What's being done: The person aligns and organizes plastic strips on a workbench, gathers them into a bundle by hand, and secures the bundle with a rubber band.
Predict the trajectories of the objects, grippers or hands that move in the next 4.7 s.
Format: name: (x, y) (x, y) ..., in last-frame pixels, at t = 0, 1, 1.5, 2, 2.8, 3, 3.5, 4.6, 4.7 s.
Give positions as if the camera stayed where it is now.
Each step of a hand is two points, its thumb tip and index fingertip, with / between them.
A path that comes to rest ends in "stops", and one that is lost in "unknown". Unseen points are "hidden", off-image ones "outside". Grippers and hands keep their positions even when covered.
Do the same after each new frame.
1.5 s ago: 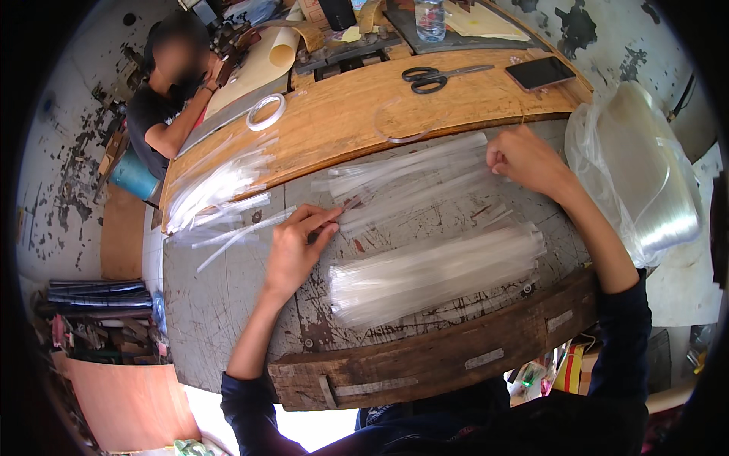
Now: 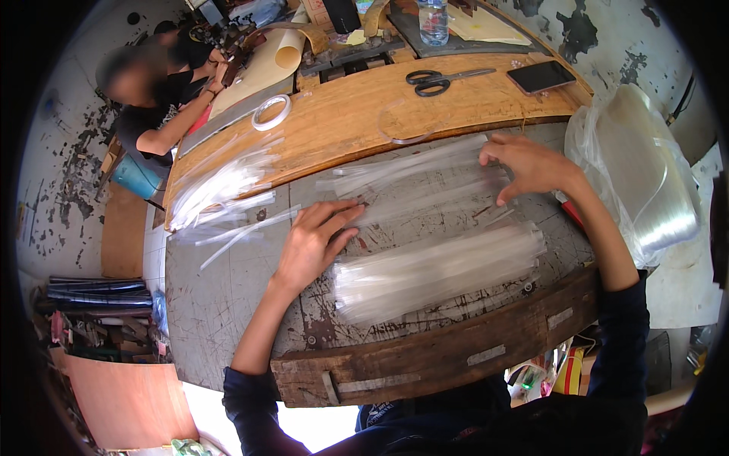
small bunch of clear plastic strips: (421, 199) (413, 207) (414, 222) (416, 232) hidden hidden hidden hidden hidden
left hand: (354, 233)/(359, 210) (347, 235)/(344, 211) (339, 236)/(347, 229) (348, 251)/(354, 249) (328, 217)/(315, 159) (333, 224)/(327, 162) (343, 224)/(338, 160) (362, 213)/(364, 178) (361, 212)/(364, 177)
right hand: (501, 198)/(492, 165) (484, 197)/(472, 184) (485, 202)/(472, 200) (487, 210)/(472, 206) (502, 147)/(490, 133) (504, 148)/(490, 136) (499, 159)/(497, 141) (481, 175)/(464, 148) (481, 174)/(464, 150)

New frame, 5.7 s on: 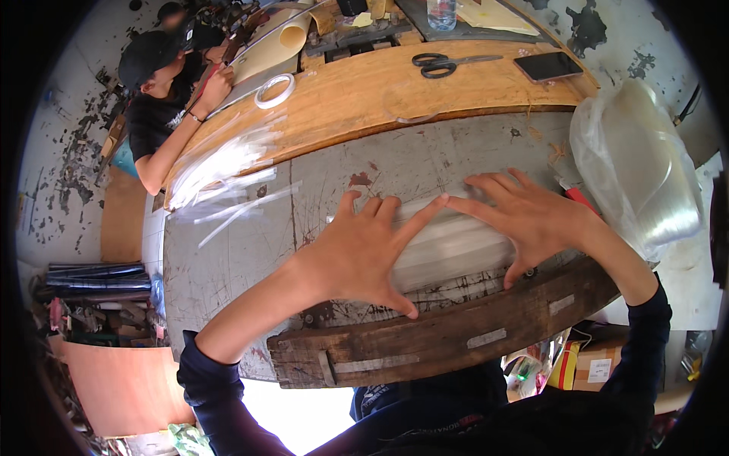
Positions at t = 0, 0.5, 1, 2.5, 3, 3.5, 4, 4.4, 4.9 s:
left hand: (409, 309)/(438, 197) (396, 297)/(431, 204) (327, 322)/(305, 208) (345, 329)/(331, 214) (358, 323)/(337, 215) (357, 321)/(337, 219) (349, 313)/(330, 218) (374, 313)/(393, 210) (357, 288)/(389, 204)
right hand: (511, 278)/(451, 200) (506, 260)/(457, 195) (527, 278)/(487, 180) (556, 266)/(530, 164) (546, 261)/(520, 166) (536, 278)/(507, 180) (516, 274)/(474, 198) (515, 268)/(461, 195) (510, 257)/(467, 188)

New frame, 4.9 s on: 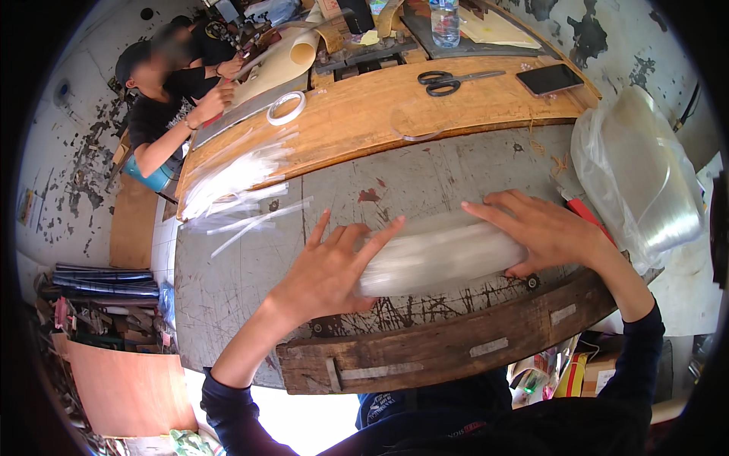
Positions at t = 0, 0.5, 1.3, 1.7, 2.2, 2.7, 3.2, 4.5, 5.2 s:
large bundle of translucent plastic strips: (435, 255) (435, 253) (431, 246) (431, 244) (431, 246) (430, 247) (436, 241) (437, 236) (440, 235)
yellow rubber band: hidden hidden hidden hidden hidden hidden hidden (539, 139) (542, 175)
left hand: (366, 300)/(396, 219) (366, 296)/(385, 222) (363, 288)/(387, 221) (364, 286)/(387, 222) (374, 294)/(389, 225) (371, 307)/(387, 214) (441, 289)/(471, 201) (435, 269)/(457, 201) (434, 265)/(466, 201)
right hand: (514, 270)/(471, 203) (513, 261)/(477, 204) (507, 257)/(474, 199) (507, 258)/(474, 200) (507, 257)/(474, 199) (508, 256)/(473, 199) (505, 256)/(474, 200) (548, 154)/(551, 152) (561, 160)/(531, 127)

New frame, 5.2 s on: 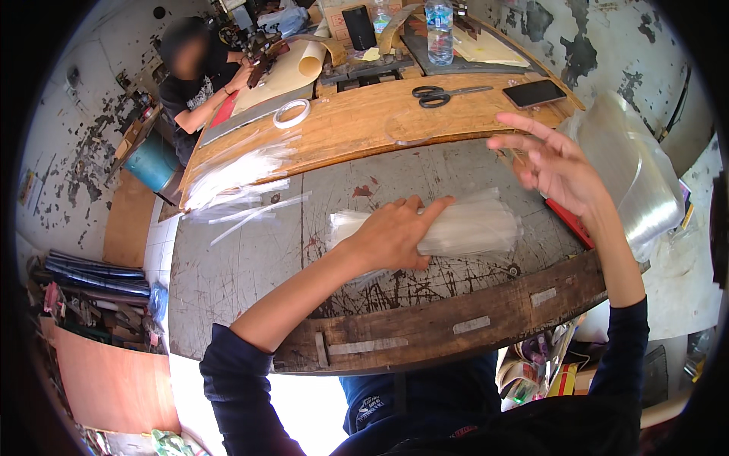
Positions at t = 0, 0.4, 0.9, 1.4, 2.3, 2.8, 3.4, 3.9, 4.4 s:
large bundle of translucent plastic strips: (426, 230) (427, 232) (426, 228) (427, 230) (427, 238) (425, 238) (427, 245) stops
yellow rubber band: (514, 166) (457, 236) hidden hidden hidden hidden hidden hidden hidden
left hand: (419, 257)/(449, 198) (420, 259)/(432, 198) (420, 255)/(427, 190) (417, 259)/(445, 180) (421, 270)/(444, 179) (414, 272)/(438, 180) (411, 260)/(451, 195) (411, 261)/(452, 201) (412, 263)/(456, 204)
right hand: (528, 151)/(503, 127) (462, 274)/(457, 211) (455, 256)/(438, 199) (453, 254)/(449, 218) (453, 258)/(442, 221) (454, 247)/(443, 226) (459, 263)/(451, 238) (456, 266)/(453, 246) (457, 277)/(443, 243)

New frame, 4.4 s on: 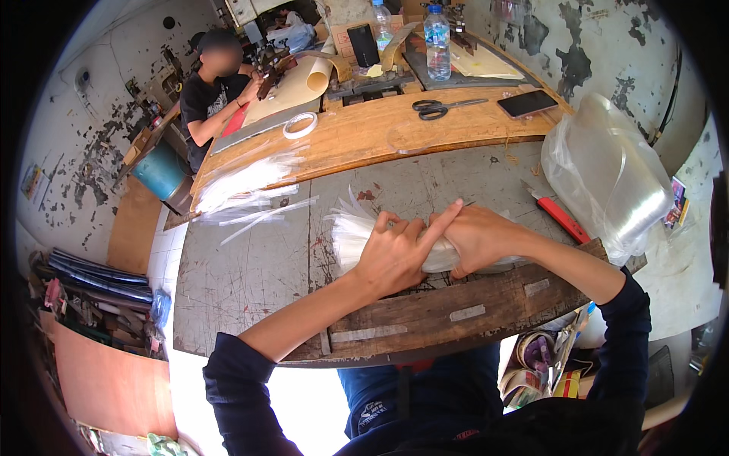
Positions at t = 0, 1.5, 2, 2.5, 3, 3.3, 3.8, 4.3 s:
large bundle of translucent plastic strips: (431, 244) (428, 241) (427, 241) (424, 245) (426, 241) (424, 236) (421, 232) (418, 230)
left hand: (414, 262)/(454, 202) (413, 266)/(450, 190) (421, 266)/(447, 195) (420, 270)/(435, 183) (425, 264)/(435, 199) (424, 258)/(428, 206) (422, 258)/(427, 222) (422, 256)/(430, 225)
right hand: (456, 274)/(443, 242) (464, 256)/(461, 245) (451, 260)/(451, 226) (452, 250)/(447, 226) (448, 260)/(439, 217) (450, 250)/(436, 208) (448, 240)/(434, 208) (448, 242)/(431, 205)

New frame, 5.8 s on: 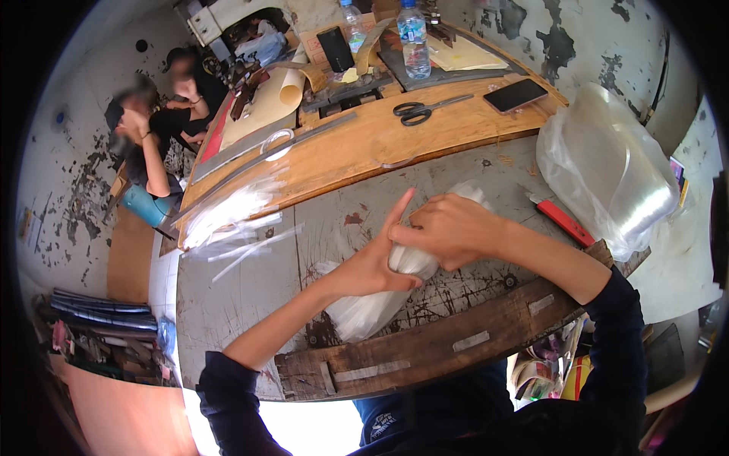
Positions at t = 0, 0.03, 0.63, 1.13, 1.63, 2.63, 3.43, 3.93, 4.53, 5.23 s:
large bundle of translucent plastic strips: (410, 260) (408, 262) (407, 264) (408, 261) (413, 260) (414, 255) (363, 216) (338, 218) (351, 213) (361, 218)
yellow rubber band: hidden hidden hidden hidden hidden (442, 218) (367, 162) (322, 144) (335, 153) (349, 153)
left hand: (419, 287)/(409, 195) (418, 287)/(410, 198) (411, 291)/(401, 229) (418, 288)/(409, 228) (421, 284)/(405, 226) (418, 285)/(420, 235) (376, 243)/(382, 206) (330, 230)/(369, 206) (345, 227)/(383, 206) (362, 230)/(387, 210)
right hand: (439, 250)/(406, 234) (438, 252)/(405, 236) (434, 253)/(406, 241) (433, 248)/(407, 232) (437, 239)/(424, 227) (491, 240)/(461, 189) (415, 154)/(412, 161) (354, 148)/(350, 140) (373, 189)/(364, 162) (378, 176)/(373, 152)

